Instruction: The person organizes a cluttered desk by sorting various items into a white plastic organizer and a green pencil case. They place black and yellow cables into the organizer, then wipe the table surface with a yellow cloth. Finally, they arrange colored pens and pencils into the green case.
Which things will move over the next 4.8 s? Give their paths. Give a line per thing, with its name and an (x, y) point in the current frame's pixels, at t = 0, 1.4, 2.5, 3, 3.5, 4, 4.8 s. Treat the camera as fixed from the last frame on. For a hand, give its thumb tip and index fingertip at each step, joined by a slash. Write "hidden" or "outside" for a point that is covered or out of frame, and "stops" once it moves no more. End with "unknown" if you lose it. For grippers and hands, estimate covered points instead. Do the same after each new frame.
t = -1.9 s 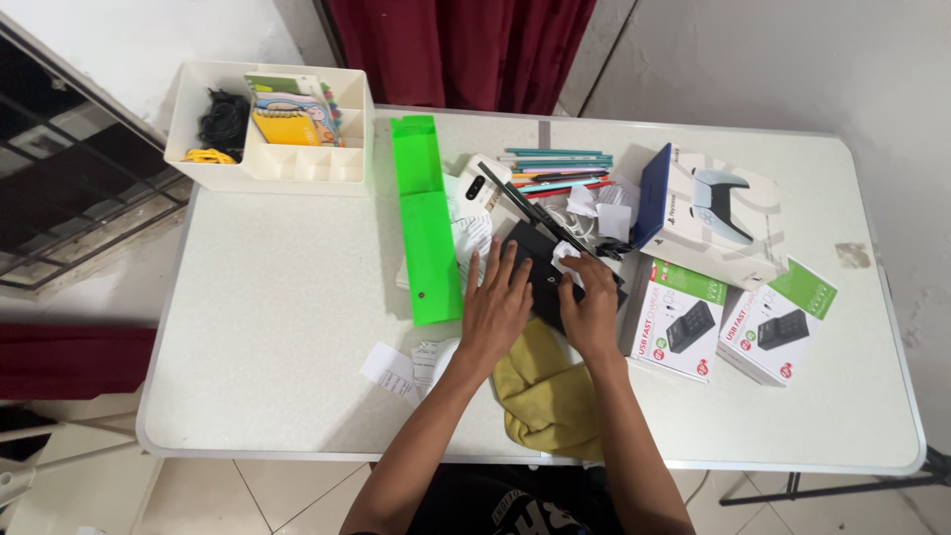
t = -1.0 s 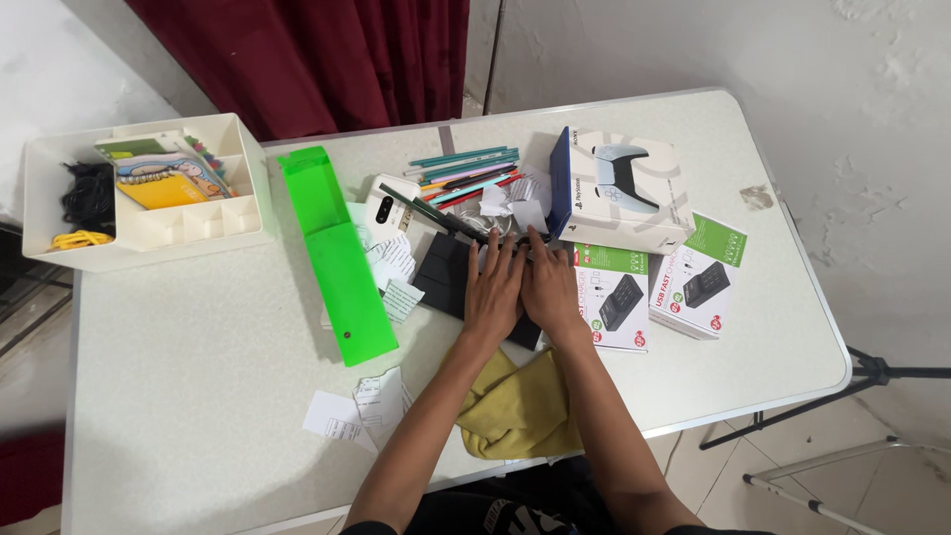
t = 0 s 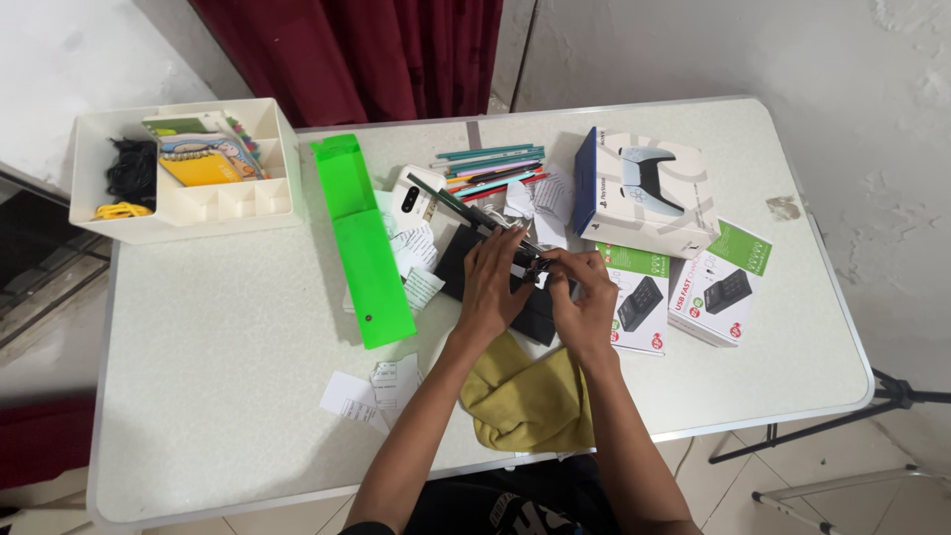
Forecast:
black power adapter with cable: (532, 263) (393, 294) (235, 260) (126, 203) (51, 137) (62, 120) (107, 161)
left hand: (529, 280)/(522, 230) (415, 308)/(384, 263) (238, 294)/(199, 264) (173, 253)/(125, 228) (149, 240)/(136, 228) (140, 239)/(134, 230) (136, 242)/(128, 231)
right hand: (559, 273)/(548, 250) (415, 306)/(411, 260) (249, 261)/(241, 235) (141, 210)/(130, 183) (75, 161)/(55, 135) (89, 145)/(64, 126) (135, 181)/(140, 162)

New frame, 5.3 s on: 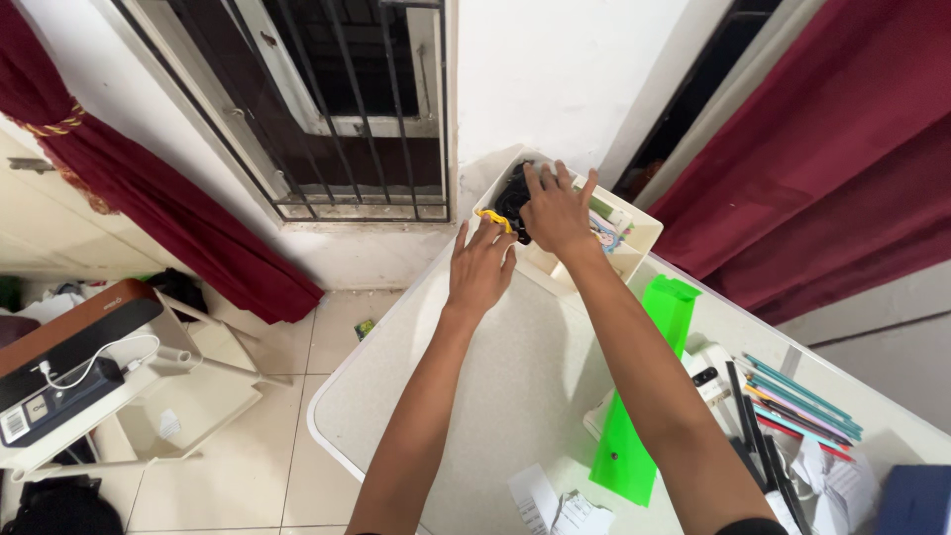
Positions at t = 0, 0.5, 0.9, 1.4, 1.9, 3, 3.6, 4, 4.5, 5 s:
left hand: (510, 250)/(514, 239) (508, 271)/(516, 230) (555, 339)/(559, 305) (672, 502)/(678, 468) outside outside outside outside/(818, 522) (785, 533)/(808, 491) (787, 533)/(807, 489)
right hand: (531, 208)/(532, 165) (559, 289)/(556, 253) (630, 396)/(632, 362) (683, 515)/(688, 484) outside outside outside (847, 521)/(845, 502) (817, 491)/(809, 473) (800, 496)/(789, 477)

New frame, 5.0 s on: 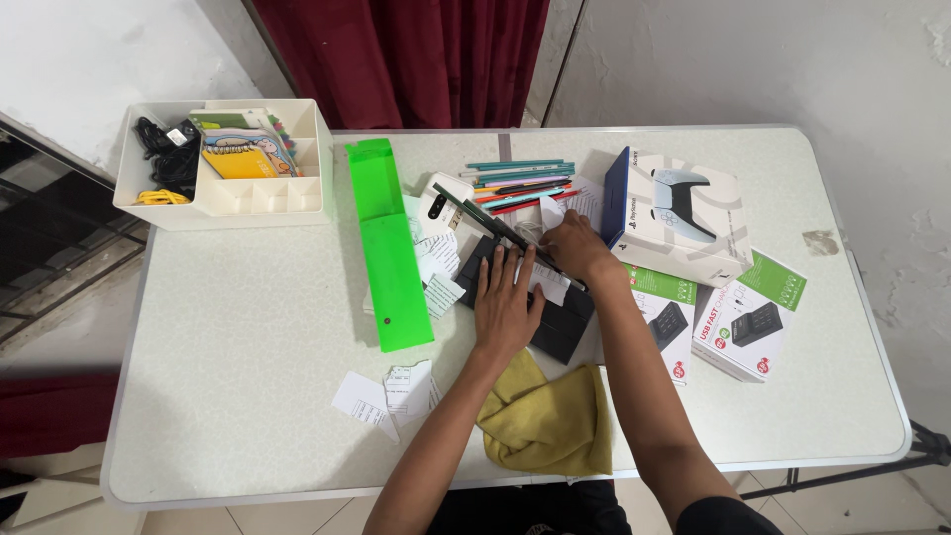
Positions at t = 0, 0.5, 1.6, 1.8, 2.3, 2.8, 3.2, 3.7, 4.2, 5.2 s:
coiled white cable: (529, 230) (543, 230) (447, 276) (420, 277) (346, 288) (260, 284) (176, 234) (133, 187) (155, 180) (155, 180)
left hand: (537, 287)/(528, 246) (537, 286)/(528, 246) (470, 298)/(422, 267) (442, 304)/(400, 273) (368, 318)/(323, 287) (308, 313)/(239, 284) (226, 268)/(156, 233) (181, 217)/(136, 179) (232, 257)/(205, 229) (455, 381)/(461, 359)
right hand: (552, 252)/(541, 244) (551, 245)/(553, 235) (472, 277)/(457, 268) (444, 277)/(431, 269) (363, 282)/(355, 274) (277, 275)/(276, 258) (198, 231)/(198, 213) (161, 194)/(152, 164) (197, 239)/(183, 228) (463, 378)/(449, 357)

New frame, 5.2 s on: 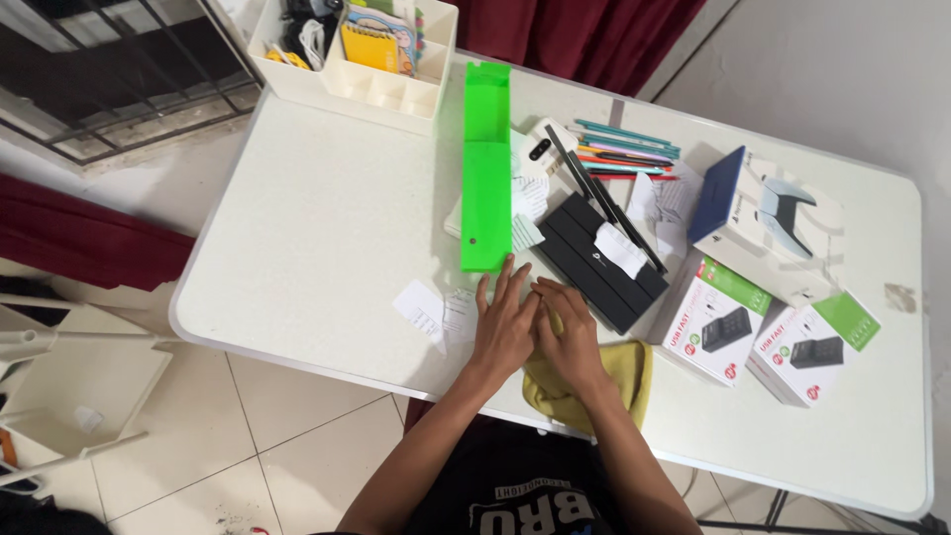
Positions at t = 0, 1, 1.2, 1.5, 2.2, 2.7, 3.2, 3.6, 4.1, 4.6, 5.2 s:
flat white paper slip: (421, 309) (421, 309) (421, 309) (421, 309) (421, 309) (421, 309) (421, 309) (428, 283) (427, 288) (418, 293) (408, 319)
torn printed paper scrap: (461, 315) (461, 315) (461, 315) (461, 315) (461, 315) (461, 315) (478, 309) (483, 319) (468, 304) (451, 296) (418, 298)
left hand: (522, 315)/(535, 296) (543, 340)/(547, 319) (540, 340)/(546, 318) (539, 339)/(543, 317) (525, 337)/(534, 324) (449, 322)/(450, 295) (458, 318)/(452, 297) (442, 316)/(451, 294) (438, 308)/(434, 292) (419, 311)/(396, 284) (422, 343)/(396, 325)
right hand: (542, 309)/(535, 285) (552, 333)/(555, 311) (551, 332)/(555, 311) (549, 331)/(553, 310) (545, 329)/(549, 312) (479, 334)/(476, 305) (476, 332)/(493, 306) (501, 317)/(510, 295) (493, 302)/(502, 286) (469, 296)/(475, 284) (437, 322)/(431, 301)

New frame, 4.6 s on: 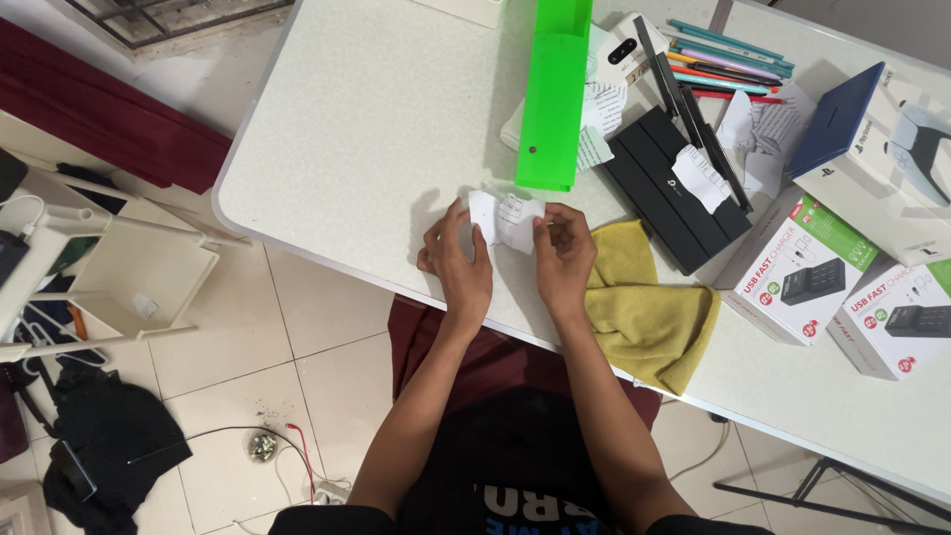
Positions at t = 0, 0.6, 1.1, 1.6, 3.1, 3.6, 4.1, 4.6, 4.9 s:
green plastic pencil case: (554, 74) (554, 74) (554, 74) (554, 74) (581, 91) (546, 99) (519, 137) (454, 131) (436, 134)
flat white paper slip: (481, 214) (467, 240) (450, 235) (474, 208) hidden hidden hidden hidden hidden
torn printed paper scrap: (517, 220) (483, 218) (485, 216) (497, 215) hidden (492, 219) stops
left hand: (480, 234)/(458, 202) (481, 268)/(455, 246) (434, 256)/(434, 252) (483, 240)/(480, 228) (541, 190)/(534, 146) (493, 180)/(483, 144) (426, 203)/(427, 173) (386, 190)/(381, 162) (385, 196)/(378, 170)
right hand: (536, 222)/(544, 210) (499, 246)/(496, 223) (499, 255)/(492, 237) (528, 245)/(513, 235) (582, 176)/(565, 153) (561, 160)/(587, 134) (616, 92)/(649, 71) (551, 108)/(582, 75) (554, 128)/(559, 104)

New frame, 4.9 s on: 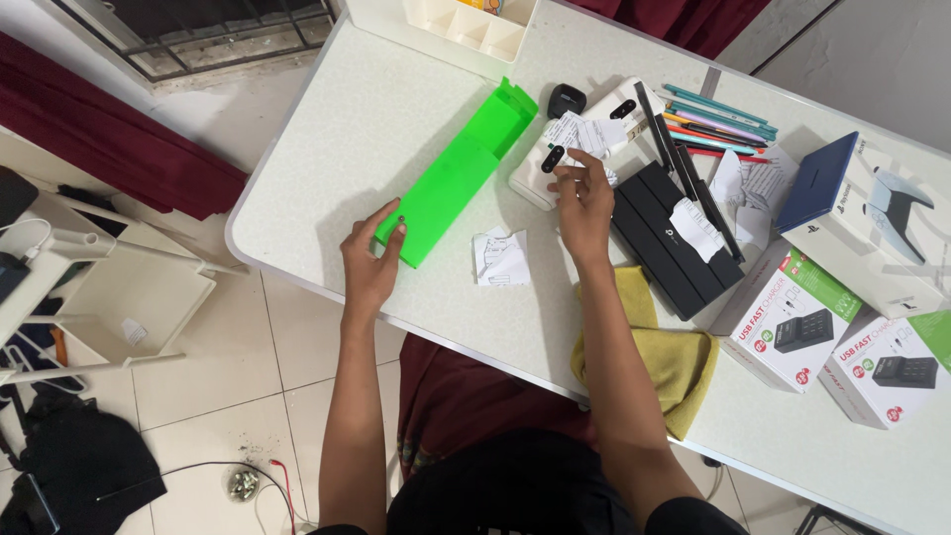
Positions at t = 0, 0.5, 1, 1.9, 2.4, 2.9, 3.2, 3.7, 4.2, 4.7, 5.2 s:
creased white paper scrap: (571, 135) (571, 135) (571, 135) (590, 162) (525, 195) (510, 239) (505, 241) (506, 242) (506, 242) hidden hidden
paper scrap with lines of text: (591, 206) (591, 206) (591, 206) (591, 206) (591, 206) (591, 206) (591, 206) (591, 206) (566, 216) (523, 229) (516, 237)
left hand: (403, 227)/(398, 202) (428, 223)/(424, 200) (582, 207)/(558, 166) (564, 176)/(554, 138) (492, 234)/(492, 205) (497, 266)/(490, 246) (493, 261)/(486, 232) (507, 270)/(497, 244) (507, 271)/(493, 246) (508, 273)/(488, 230) (507, 273)/(501, 255)
right hand: (565, 173)/(570, 152) (597, 195)/(596, 177) (620, 172)/(629, 141) (607, 164)/(607, 150) (539, 225)/(530, 213) (528, 254)/(522, 240) (527, 251)/(517, 235) (574, 203)/(579, 188) (560, 213)/(568, 209) (526, 221)/(526, 217) (576, 195)/(582, 177)

